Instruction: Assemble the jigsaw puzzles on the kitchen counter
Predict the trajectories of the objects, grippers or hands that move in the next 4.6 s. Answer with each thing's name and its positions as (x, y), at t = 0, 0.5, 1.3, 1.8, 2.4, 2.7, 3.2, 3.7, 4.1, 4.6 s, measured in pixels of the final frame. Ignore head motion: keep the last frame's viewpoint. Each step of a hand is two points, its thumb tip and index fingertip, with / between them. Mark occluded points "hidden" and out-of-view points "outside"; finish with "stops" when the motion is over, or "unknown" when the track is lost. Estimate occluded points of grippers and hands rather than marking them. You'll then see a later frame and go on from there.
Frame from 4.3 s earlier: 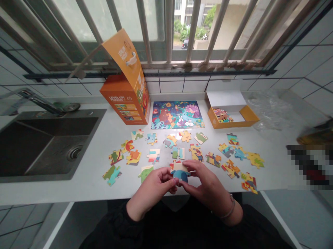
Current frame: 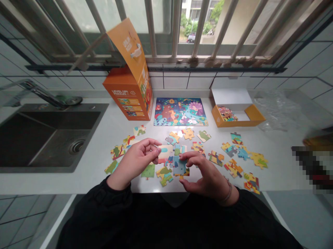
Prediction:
blue elephant face puzzle piece: (181, 166) (183, 165) (183, 160) (183, 160) (183, 162) (184, 158) (188, 190) (202, 181) (220, 174) (186, 175)
cream puzzle piece with teal and red stripes: (165, 154) (165, 154) (166, 160) (166, 160) (167, 165) (168, 163) (165, 164) (156, 141) (153, 142) (153, 142)
green and yellow puzzle piece: (165, 176) (165, 176) (165, 176) (165, 176) (165, 176) (165, 176) (165, 176) (165, 176) (165, 170) (156, 169)
green and cream puzzle piece: (148, 171) (148, 171) (148, 171) (148, 171) (148, 171) (148, 171) (148, 171) (148, 171) (143, 162) (140, 167)
left hand: (163, 149)/(161, 147) (163, 150)/(161, 148) (165, 155)/(163, 153) (165, 155)/(163, 153) (163, 150)/(161, 151) (173, 167)/(171, 158) (170, 161)/(167, 162) (165, 150)/(165, 148) (165, 176)/(166, 179) (184, 174)/(177, 172)
right hand: (182, 180)/(188, 169) (184, 179)/(190, 169) (184, 173)/(190, 163) (185, 174)/(190, 165) (184, 175)/(189, 167) (186, 171)/(189, 164) (190, 205)/(192, 196) (201, 195)/(202, 189) (217, 187)/(221, 183) (214, 173)/(212, 166)

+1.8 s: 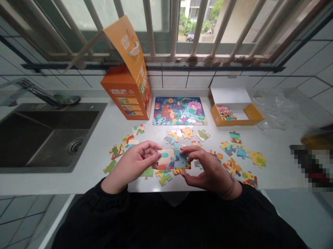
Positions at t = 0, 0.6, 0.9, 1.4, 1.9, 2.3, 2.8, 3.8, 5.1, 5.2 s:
cream puzzle piece with blue dome: hidden (133, 145) (133, 145) (133, 145) (133, 145) (133, 145) (133, 145) (133, 145) (165, 157) (171, 160)
blue elephant face puzzle piece: (182, 159) (182, 161) (182, 156) (188, 187) (204, 178) (225, 171) (186, 174) (163, 149) stops
cream puzzle piece with teal and red stripes: (165, 159) (166, 164) (167, 162) (164, 163) (155, 140) (152, 142) stops
blue and yellow puzzle piece: (241, 153) (241, 153) (241, 153) (241, 153) (241, 153) (241, 153) (241, 153) (247, 143) (188, 175) (185, 176)
green and yellow puzzle piece: (164, 177) (164, 177) (164, 177) (164, 177) (164, 177) (164, 170) (154, 168) stops
green and cream puzzle piece: (148, 172) (148, 172) (148, 172) (148, 172) (148, 172) (142, 162) (138, 166) stops
left hand: (164, 154)/(162, 152) (162, 149)/(160, 151) (172, 167)/(170, 157) (169, 160)/(166, 161) (164, 149)/(163, 147) (164, 176)/(165, 179) (182, 173)/(176, 171) (136, 163)/(136, 162) (160, 150)/(155, 150) (165, 152)/(162, 151)
right hand: (183, 173)/(189, 164) (183, 174)/(187, 166) (185, 170)/(188, 163) (189, 204)/(191, 195) (200, 194)/(201, 188) (216, 186)/(219, 182) (212, 172)/(211, 165) (249, 145)/(249, 143) (199, 180)/(191, 179) (196, 182)/(188, 182)

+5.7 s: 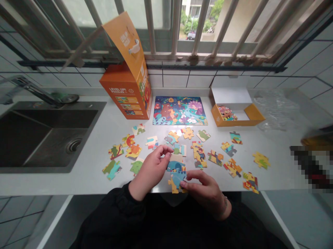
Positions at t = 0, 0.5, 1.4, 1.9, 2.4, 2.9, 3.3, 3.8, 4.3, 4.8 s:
cream puzzle piece with blue dome: (176, 164) (178, 164) (180, 163) (180, 162) (180, 162) (136, 151) (130, 152) stops
blue elephant face puzzle piece: (164, 151) (164, 151) (164, 151) (164, 151) (164, 151) (164, 151) (164, 151) (161, 153) (162, 160) (178, 167)
blue and yellow puzzle piece: (178, 183) (178, 183) (179, 183) (181, 183) (181, 183) (180, 183) (173, 176) (142, 164) (150, 162) (163, 166)
left hand: (171, 153)/(172, 153) (175, 156)/(175, 154) (176, 155)/(176, 153) (176, 156)/(176, 152) (177, 158)/(176, 153) (135, 148)/(132, 146) (167, 169)/(165, 171) (146, 164)/(141, 163) (152, 162)/(149, 159) (171, 166)/(168, 162)
right hand: (187, 185)/(182, 186) (187, 186)/(182, 186) (188, 187)/(183, 186) (191, 185)/(188, 189) (191, 185)/(188, 191) (190, 186)/(186, 191) (181, 182)/(177, 188) (167, 161)/(162, 151) (169, 168)/(160, 156) (182, 177)/(173, 164)

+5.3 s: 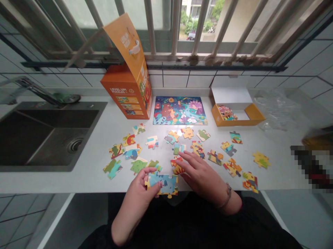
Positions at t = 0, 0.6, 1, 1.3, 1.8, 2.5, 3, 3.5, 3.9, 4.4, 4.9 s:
cream puzzle piece with blue dome: (131, 151) (131, 151) (131, 151) (131, 151) (130, 151) (158, 148) (173, 154) (172, 154) (172, 153) (172, 153) (170, 151)
blue elephant face puzzle piece: (170, 185) (183, 171) (183, 168) stops
blue and yellow puzzle piece: (155, 183) (172, 169) (175, 168) (174, 168) stops
red and yellow spiky puzzle piece: (177, 166) (193, 158) (196, 156) stops
green and teal striped puzzle piece: (180, 149) (197, 145) stops
yellow and red patterned puzzle piece: (197, 147) (210, 147) stops
gray, orange and green puzzle piece: (215, 158) (224, 160) stops
yellow and orange animal puzzle piece: (233, 167) (238, 169) stops
left hand: (165, 181)/(157, 171) (175, 170)/(176, 160) (174, 169)/(175, 167) (173, 180)/(179, 175) (131, 153)/(124, 150) (155, 148)/(152, 149) (166, 152)/(167, 155) (167, 164)/(170, 163) (167, 170)/(171, 164) (166, 163)/(168, 155) (167, 157)/(171, 147)
right hand: (182, 174)/(173, 164) (195, 167)/(188, 159) (186, 177)/(180, 172) (185, 180)/(180, 172) (190, 180)/(185, 177) (191, 178)/(187, 177) (191, 178)/(188, 176) (181, 174)/(176, 163) (180, 174)/(175, 163) (183, 174)/(179, 170) (183, 174)/(179, 171)

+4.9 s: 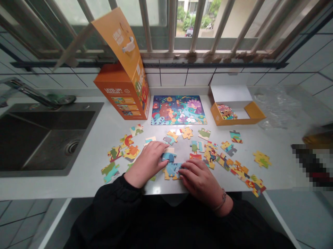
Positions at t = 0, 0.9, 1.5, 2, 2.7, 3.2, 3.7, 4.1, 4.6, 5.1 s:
cream puzzle piece with blue dome: (169, 155) (158, 159) (158, 159) (158, 159) (158, 159) (158, 159) (158, 159) (158, 159) (158, 159) (153, 159)
cream puzzle piece with teal and red stripes: (150, 140) (151, 142) (160, 144) (170, 154) (169, 155) (168, 153) (173, 177) (178, 194) (182, 188) (189, 177)
left hand: (166, 159)/(170, 149) (150, 147)/(151, 140) (158, 142)/(156, 141) (168, 149)/(167, 148) (167, 151)/(165, 151) (166, 147)/(165, 148) (170, 168)/(167, 170) (177, 187)/(173, 188) (181, 181)/(177, 182) (158, 166)/(159, 155)
right hand: (183, 176)/(178, 173) (183, 177)/(178, 173) (183, 176)/(179, 172) (184, 176)/(179, 172) (183, 175)/(179, 172) (183, 175)/(179, 171) (185, 189)/(183, 174) (183, 208)/(182, 192) (189, 197)/(186, 189) (196, 186)/(195, 179)

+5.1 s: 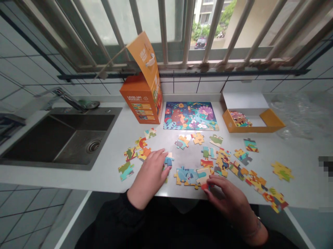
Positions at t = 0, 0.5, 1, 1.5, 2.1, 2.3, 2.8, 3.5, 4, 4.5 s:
cream puzzle piece with teal and red stripes: (203, 178) (202, 178) (202, 178) (202, 178) (201, 179) (201, 178) (201, 179) (172, 171) (170, 174) (169, 172)
left hand: (170, 167)/(172, 157) (167, 163)/(169, 155) (167, 162)/(172, 153) (166, 160)/(172, 153) (166, 158)/(171, 150) (167, 158)/(170, 149) (170, 172)/(172, 169) (174, 174)/(171, 169) (169, 176)/(167, 168) (169, 172)/(166, 170)
right hand: (209, 191)/(207, 183) (208, 190)/(206, 183) (207, 191)/(206, 183) (206, 190)/(205, 183) (205, 190)/(207, 180) (204, 190)/(209, 178) (205, 191)/(209, 180) (184, 190)/(185, 181) (191, 184)/(187, 180) (191, 184)/(187, 179)

